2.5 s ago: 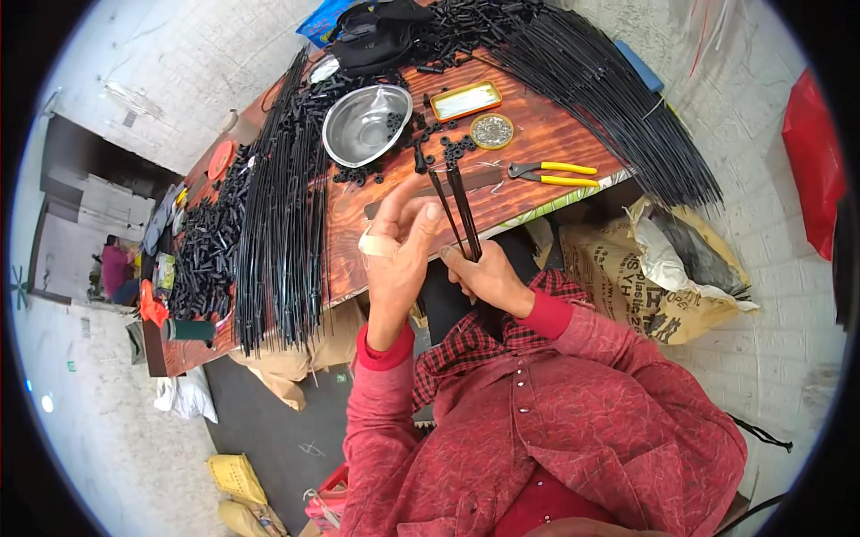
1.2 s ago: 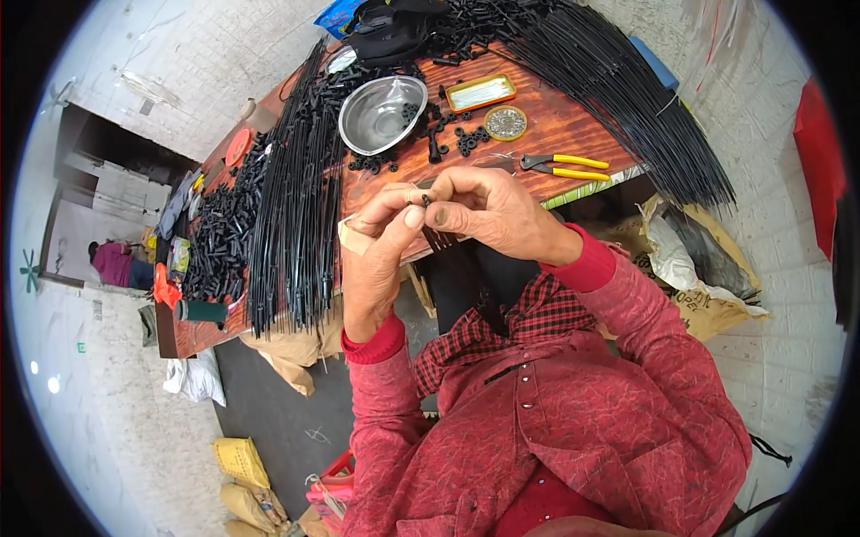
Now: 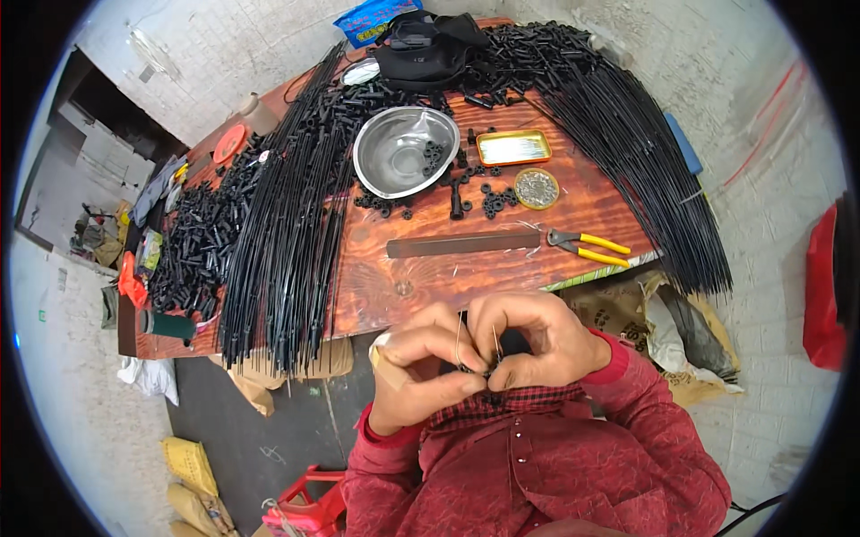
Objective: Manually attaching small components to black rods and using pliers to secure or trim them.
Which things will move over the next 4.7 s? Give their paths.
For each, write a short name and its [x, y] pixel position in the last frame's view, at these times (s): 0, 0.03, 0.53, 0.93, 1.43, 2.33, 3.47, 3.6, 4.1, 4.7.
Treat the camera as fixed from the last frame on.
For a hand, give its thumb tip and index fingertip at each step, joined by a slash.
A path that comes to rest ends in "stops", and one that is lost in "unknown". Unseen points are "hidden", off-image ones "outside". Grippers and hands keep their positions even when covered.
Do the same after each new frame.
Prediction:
bundle of black umbrella ribs: [486, 369] [482, 364] [454, 324] [475, 357] [486, 367] [491, 368] [514, 332] [520, 322] [512, 295] [483, 336]
small black plastic notched ring: hidden hidden hidden hidden hidden hidden hidden hidden [440, 176] [440, 240]
left hand: [482, 383]/[473, 364] [479, 381]/[469, 361] [440, 309]/[434, 297] [455, 324]/[450, 315] [459, 313]/[456, 308] [455, 328]/[448, 323] [416, 167]/[412, 161] [428, 176]/[422, 168] [432, 178]/[439, 165] [421, 244]/[441, 221]
right hand: [487, 390]/[489, 360] [482, 385]/[483, 356] [454, 290]/[452, 294] [487, 310]/[474, 313] [474, 322]/[463, 306] [467, 334]/[457, 318] [515, 299]/[501, 281] [525, 300]/[514, 280] [514, 263]/[503, 253] [478, 299]/[461, 281]

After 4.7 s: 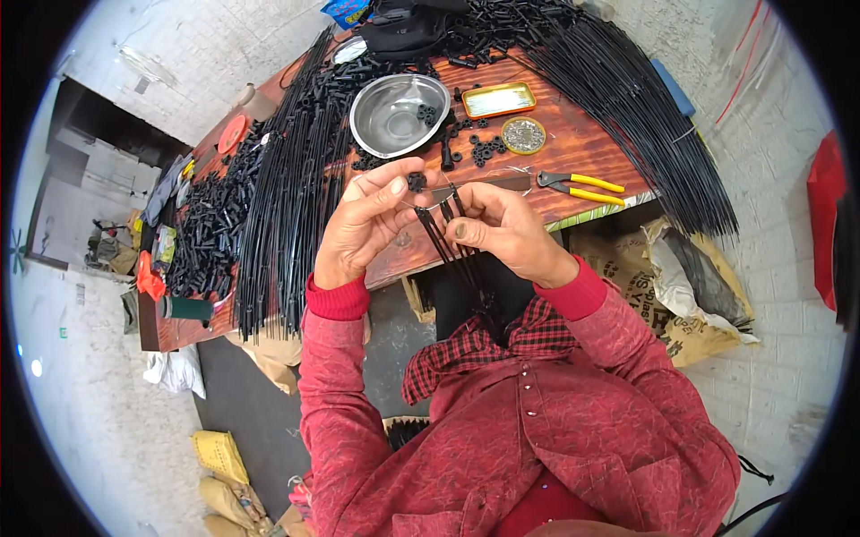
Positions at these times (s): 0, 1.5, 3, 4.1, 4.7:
small black plastic notched ring: [417, 181] [410, 194] [417, 203] [421, 199] [432, 202]
left hand: [398, 185]/[417, 165] [386, 197]/[405, 170] [397, 200]/[415, 163] [402, 197]/[422, 174] [414, 199]/[424, 182]
right hand: [452, 227]/[439, 215] [450, 242]/[442, 230] stops

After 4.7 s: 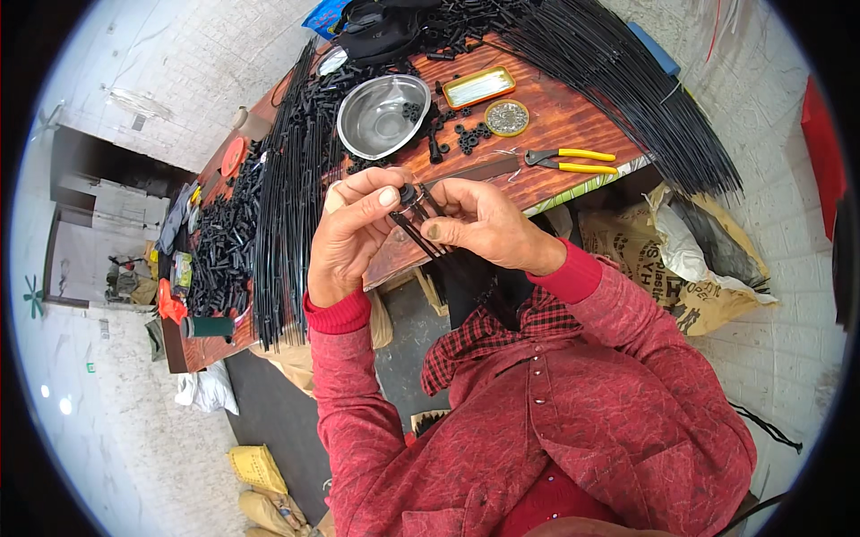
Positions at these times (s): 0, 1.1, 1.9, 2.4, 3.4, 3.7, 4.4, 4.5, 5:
bundle of black umbrella ribs: [450, 260] [455, 262] [462, 265] [463, 262] [452, 254] [444, 257] [434, 255] [435, 255] [428, 258]
small black plastic notched ring: [408, 193] [412, 203] [419, 207] [422, 201] [401, 187] [391, 196] [380, 200] [379, 202] [374, 207]
left hand: [390, 192]/[399, 176] [394, 224]/[398, 189] [419, 225]/[408, 189] [415, 221]/[417, 189] [403, 207]/[393, 177] [405, 209]/[390, 189] [387, 218]/[377, 189] stops
right hand: [426, 230]/[417, 217] [432, 225]/[425, 225] [442, 225]/[433, 224] [446, 220]/[437, 220] [418, 213]/[421, 209] [406, 221]/[414, 218] [406, 220]/[417, 225] stops

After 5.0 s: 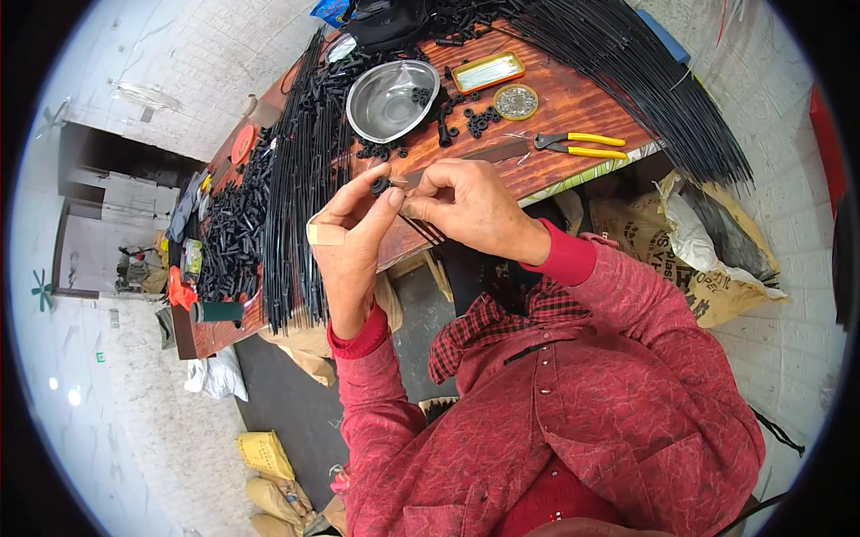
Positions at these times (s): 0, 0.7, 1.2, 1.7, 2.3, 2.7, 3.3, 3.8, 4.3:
bundle of black umbrella ribs: [435, 238] [433, 241] [436, 233] [437, 227] [450, 229] [448, 246] [445, 245] [439, 244] [432, 258]
small black plastic notched ring: [382, 187] [378, 191] [394, 190] [385, 177] [404, 167] [403, 184] [398, 187] [391, 185] [383, 201]
yellow-handled pliers: [571, 144] [571, 144] [571, 144] [571, 145] [560, 146] [493, 181] [484, 182] [471, 189] [463, 209]
left hand: [396, 194]/[385, 168] [391, 208]/[382, 166] [409, 193]/[405, 160] [402, 177]/[404, 147] [403, 179]/[427, 162] [407, 197]/[428, 155] [405, 193]/[426, 164] [391, 193]/[411, 162] [383, 211]/[396, 165]
right hand: [407, 200]/[427, 206] [409, 226]/[418, 225] [420, 195]/[428, 166] [554, 149]/[562, 137] [568, 156]/[571, 175] [525, 197]/[525, 203] [514, 211]/[510, 190] [489, 218]/[486, 195] [483, 226]/[488, 231]

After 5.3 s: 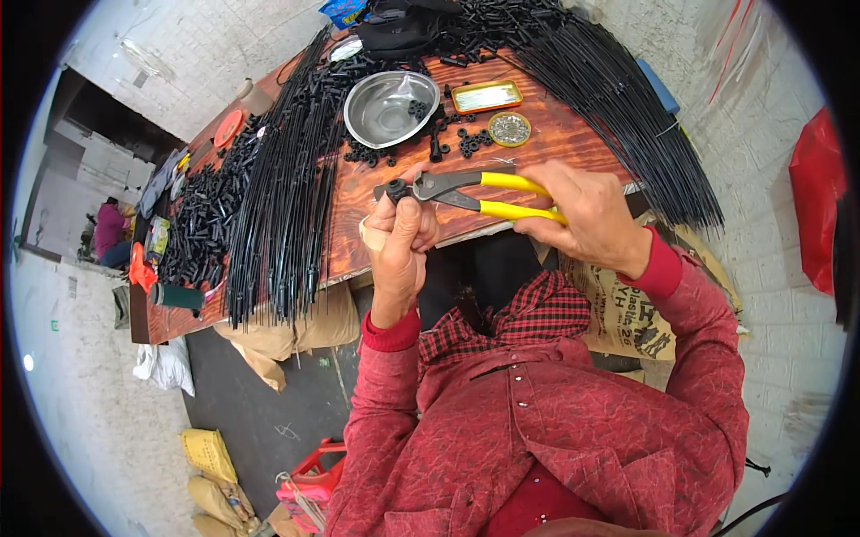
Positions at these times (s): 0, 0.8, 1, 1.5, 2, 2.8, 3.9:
small black plastic notched ring: [398, 189] [409, 192] [399, 189] [407, 188] [406, 190] [399, 199] [369, 184]
yellow-handled pliers: [484, 193] [492, 215] [482, 203] [491, 204] [490, 201] [481, 217] [507, 124]
left hand: [408, 199]/[421, 165] [410, 205]/[429, 167] [411, 200]/[423, 165] [416, 200]/[432, 165] [415, 202]/[428, 163] [400, 211]/[422, 170] [354, 192]/[391, 165]
right hand: [518, 233]/[523, 181] [521, 212]/[525, 252] [509, 252]/[515, 213] [522, 234]/[490, 222] [527, 227]/[494, 218] [497, 230]/[501, 251] [516, 132]/[518, 126]

